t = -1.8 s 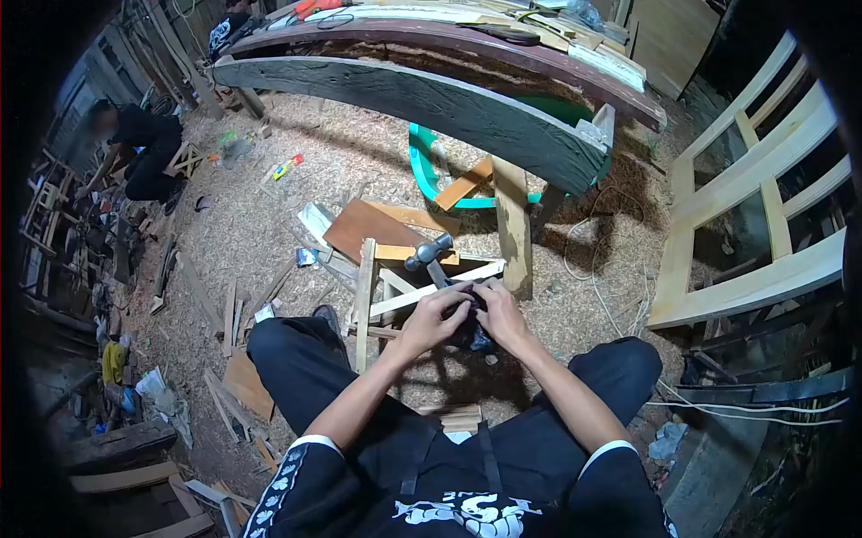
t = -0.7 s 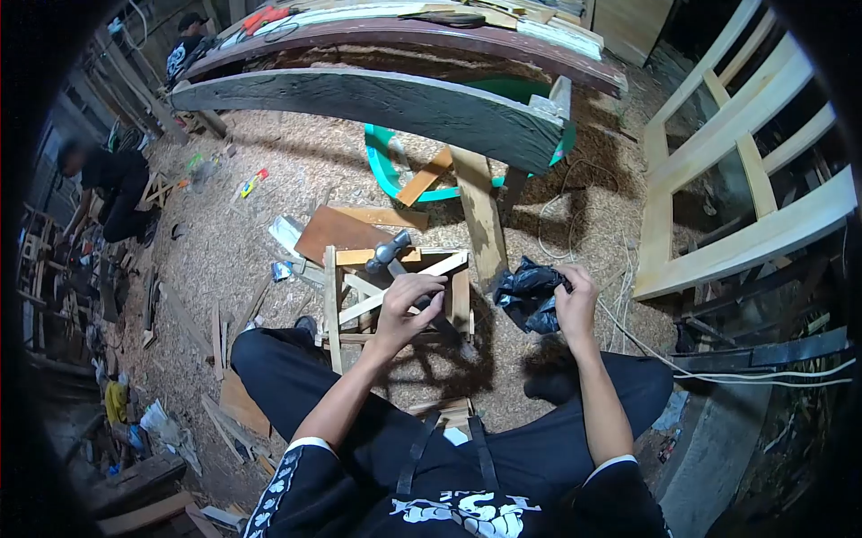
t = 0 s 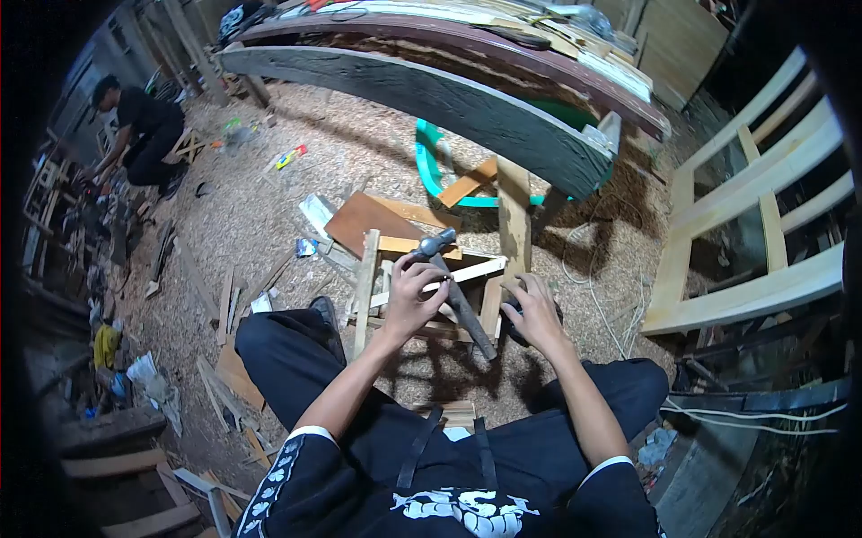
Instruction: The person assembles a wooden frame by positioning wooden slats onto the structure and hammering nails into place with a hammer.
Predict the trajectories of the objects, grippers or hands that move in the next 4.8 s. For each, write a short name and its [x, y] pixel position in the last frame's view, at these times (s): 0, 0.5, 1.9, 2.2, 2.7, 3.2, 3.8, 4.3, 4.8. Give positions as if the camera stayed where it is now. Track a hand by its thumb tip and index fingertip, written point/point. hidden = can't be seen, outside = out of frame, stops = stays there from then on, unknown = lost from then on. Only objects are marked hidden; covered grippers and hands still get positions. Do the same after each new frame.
ball-peen hammer: [444, 273] [430, 264] [435, 257] [435, 257] [434, 254] [397, 222] [380, 238] stops
black plastic bag of nails: [528, 323] hidden [540, 298] stops
left hand: [445, 283]/[446, 276] [357, 263]/[356, 258] [369, 244]/[370, 236] stops
right hand: [506, 306]/[507, 283] [439, 310]/[436, 283] [440, 290]/[445, 237] [441, 289]/[443, 237] [442, 284]/[443, 237] [400, 245]/[401, 206] [386, 256]/[389, 217] stops

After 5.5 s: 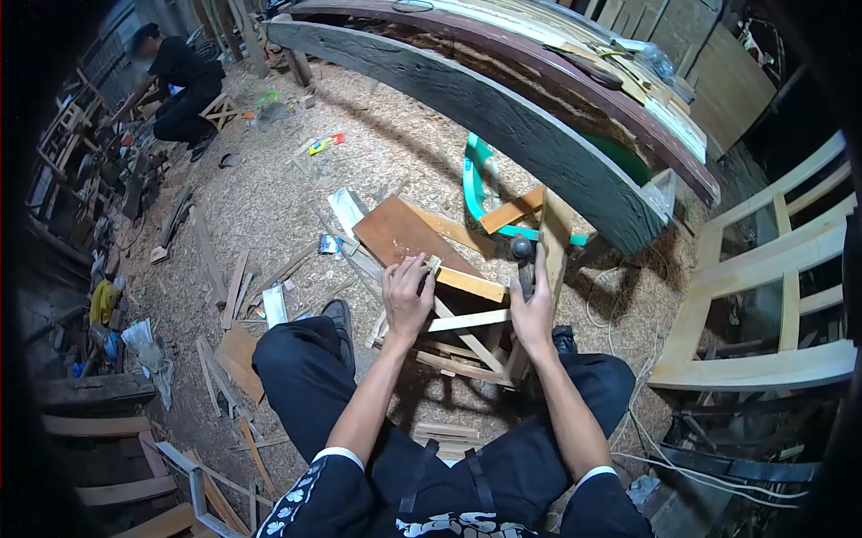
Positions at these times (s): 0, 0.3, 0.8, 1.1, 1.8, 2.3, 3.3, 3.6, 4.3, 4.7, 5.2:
ball-peen hammer: [524, 261] [529, 268] [510, 268] [511, 276] [511, 271] [542, 270] [528, 297] [522, 297] [518, 295] [526, 299] [532, 295]
left hand: [428, 275]/[426, 265] [412, 269]/[410, 260] [417, 271]/[418, 263] [445, 280]/[448, 267] [494, 294]/[497, 284] [496, 293]/[499, 282] [494, 294]/[500, 281] [490, 295]/[499, 279] [492, 296]/[500, 281] [493, 293]/[500, 280] [487, 294]/[490, 270]
right hand: [518, 274]/[542, 241] [526, 289]/[538, 252] [495, 294]/[499, 275] [497, 301]/[501, 280] [498, 304]/[502, 281] [539, 288]/[545, 268] [523, 316]/[538, 287] [517, 315]/[534, 284] [515, 316]/[533, 283] [520, 314]/[540, 286] [528, 307]/[532, 300]

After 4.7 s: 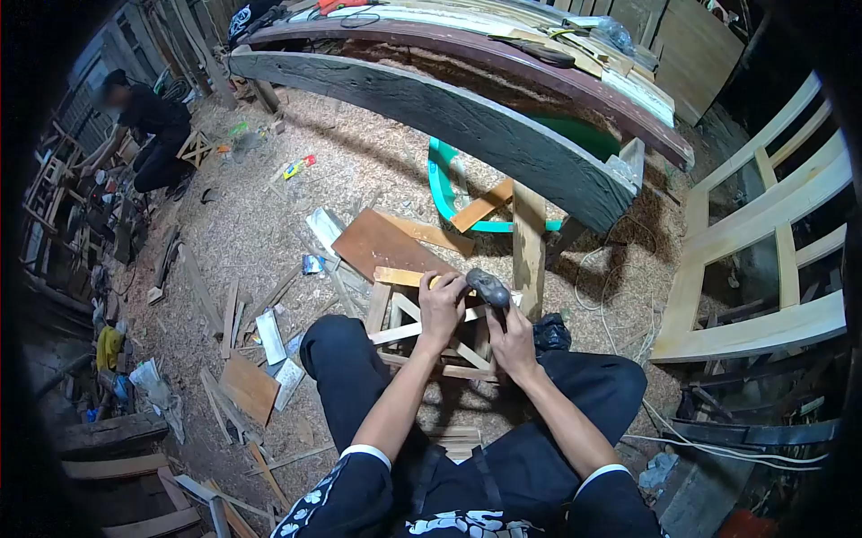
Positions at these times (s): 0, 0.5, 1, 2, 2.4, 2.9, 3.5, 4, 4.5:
ball-peen hammer: [492, 293] [499, 288] [489, 291] [489, 295] [495, 295] [495, 293] [491, 288] [499, 294] [478, 305]
left hand: [463, 291]/[467, 278] [458, 293]/[458, 268] [454, 293]/[458, 269] [457, 295]/[465, 275] [466, 294]/[464, 274] [466, 294]/[462, 276] [468, 298]/[464, 276] [468, 299]/[467, 281] [439, 298]/[443, 278]
right hand: [487, 309]/[503, 278] [495, 301]/[500, 293] [489, 308]/[503, 277] [493, 317]/[503, 285] [494, 309]/[506, 283] [493, 304]/[501, 302] [487, 326]/[503, 290] [491, 328]/[512, 296] [470, 334]/[497, 300]

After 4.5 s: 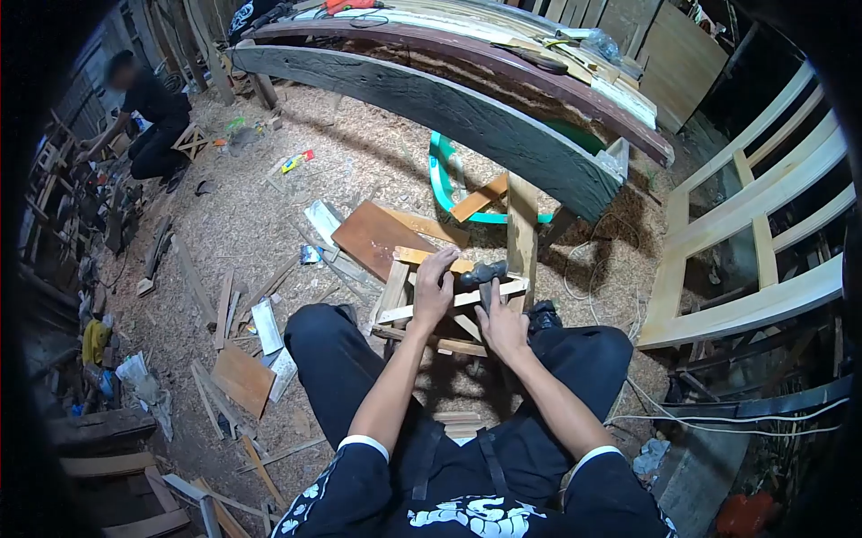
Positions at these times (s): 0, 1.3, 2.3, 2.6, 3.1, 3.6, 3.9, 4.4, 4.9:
ball-peen hammer: [483, 281] [486, 294] [486, 294] [486, 294] [486, 294] [500, 327] [496, 319] [496, 311] [486, 277]
black plastic bag of nails: [543, 317] [543, 317] [544, 332] stops
small metal nail: hidden hidden hidden hidden hidden [557, 311] [542, 290] [498, 269] [450, 253]
left hand: [448, 273]/[453, 254] [536, 316]/[545, 295] [538, 314]/[545, 294] [543, 316]/[547, 299] [542, 314]/[547, 297] [505, 296]/[520, 276] [504, 287]/[509, 260] [490, 277]/[496, 260] [449, 255]/[448, 248]
right hand: [476, 309]/[500, 277] [534, 326]/[542, 299] [535, 343]/[539, 336] [537, 344]/[536, 344] [552, 340]/[552, 335] [561, 318]/[562, 314] [546, 292]/[546, 291] [500, 268]/[502, 268] [474, 302]/[490, 254]

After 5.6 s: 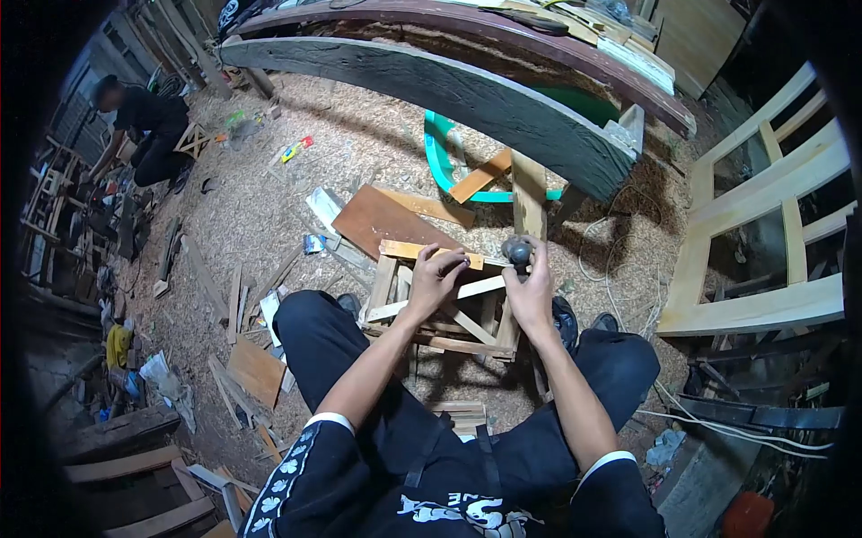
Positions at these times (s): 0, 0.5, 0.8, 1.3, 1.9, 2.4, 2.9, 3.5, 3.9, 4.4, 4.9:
ball-peen hammer: [519, 254] [522, 257] [515, 256] [508, 259] [497, 263] [495, 264] [497, 264] [496, 261] [505, 259] [496, 260] [499, 257]
left hand: [465, 265]/[464, 258] [471, 257]/[474, 246] [475, 258]/[477, 250] [469, 260]/[479, 245] [470, 263]/[474, 253] stops
right hand: [509, 265]/[523, 237] [516, 268]/[529, 240] [508, 268]/[521, 240] [495, 259]/[511, 241] [487, 263]/[501, 241] [485, 263]/[499, 244] [486, 265]/[500, 246] [486, 261]/[500, 243] [495, 256]/[510, 237] [486, 260]/[500, 244] [488, 253]/[502, 239]

